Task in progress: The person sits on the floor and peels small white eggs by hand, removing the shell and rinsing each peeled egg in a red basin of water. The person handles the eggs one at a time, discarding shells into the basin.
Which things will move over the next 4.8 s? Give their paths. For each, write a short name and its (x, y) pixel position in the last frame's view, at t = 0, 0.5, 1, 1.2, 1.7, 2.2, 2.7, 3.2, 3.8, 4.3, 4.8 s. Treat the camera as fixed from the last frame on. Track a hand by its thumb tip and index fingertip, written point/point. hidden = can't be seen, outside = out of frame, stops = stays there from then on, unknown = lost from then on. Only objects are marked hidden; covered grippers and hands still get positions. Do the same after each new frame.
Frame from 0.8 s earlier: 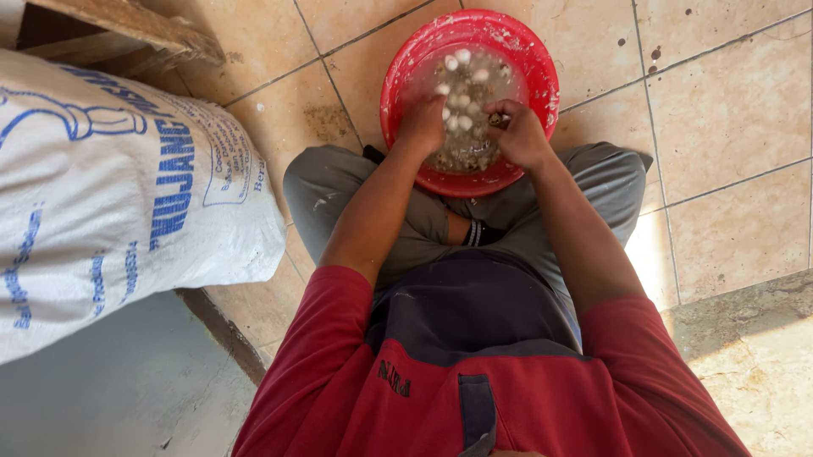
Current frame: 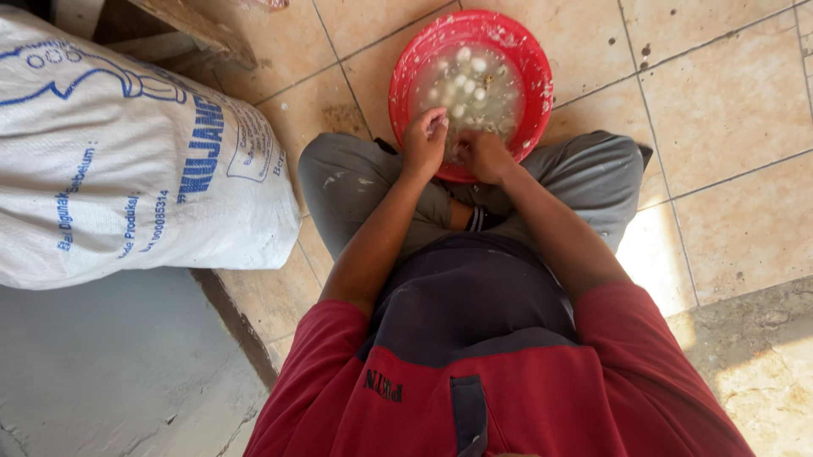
left hand: (446, 117)/(445, 105) (474, 127)/(475, 104) (468, 126)/(475, 108) (463, 127)/(475, 107) (464, 127)/(473, 116) (468, 135)/(482, 117) (464, 130)/(477, 115) (476, 141)/(470, 125) (464, 126)/(480, 115) (459, 121)/(470, 109) (474, 139)/(473, 120)
right hand: (454, 148)/(453, 141) (487, 122)/(485, 118) (489, 121)/(494, 117) (492, 123)/(493, 118) (485, 125)/(483, 118) (494, 119)/(498, 114) (520, 101)/(512, 96) (485, 125)/(488, 119) (500, 129)/(497, 123) (485, 131)/(489, 125) (492, 120)/(495, 117)

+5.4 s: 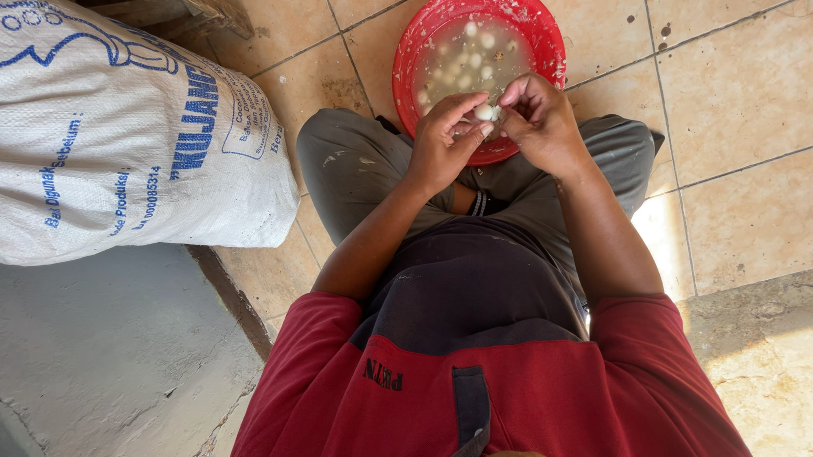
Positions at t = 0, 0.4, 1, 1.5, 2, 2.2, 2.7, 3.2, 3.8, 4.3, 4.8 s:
small quail egg: (485, 113) (479, 116) (449, 99) hidden hidden hidden hidden hidden hidden hidden hidden
small quail egg: hidden hidden hidden hidden (479, 95) (480, 99) (459, 88) (463, 104) (474, 106) (475, 110) (469, 96)
left hand: (486, 129)/(485, 95) (476, 120)/(485, 105) (446, 81)/(450, 84) (434, 72)/(441, 70) (469, 101)/(467, 86) (476, 105)/(479, 87) (448, 92)/(452, 79) (460, 99)/(465, 88) (478, 112)/(478, 88) (476, 117)/(478, 94) (459, 105)/(469, 82)
right hand: (501, 113)/(504, 104) (505, 105)/(500, 101) (500, 125)/(498, 119) (498, 56)/(499, 51) (481, 92)/(479, 86) (487, 94)/(479, 89) (482, 95)/(479, 78) (466, 109)/(468, 102) (481, 105)/(491, 97) (483, 107)/(491, 99) (506, 97)/(502, 91)

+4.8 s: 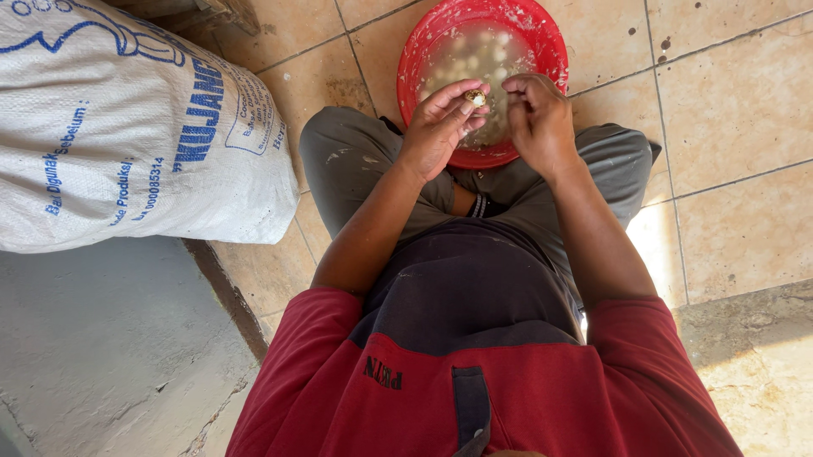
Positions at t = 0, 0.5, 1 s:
left hand: (467, 106)/(477, 84) (483, 120)/(485, 99) (475, 109)/(482, 89)
right hand: (514, 99)/(510, 93) (497, 104)/(499, 99) (497, 97)/(503, 92)

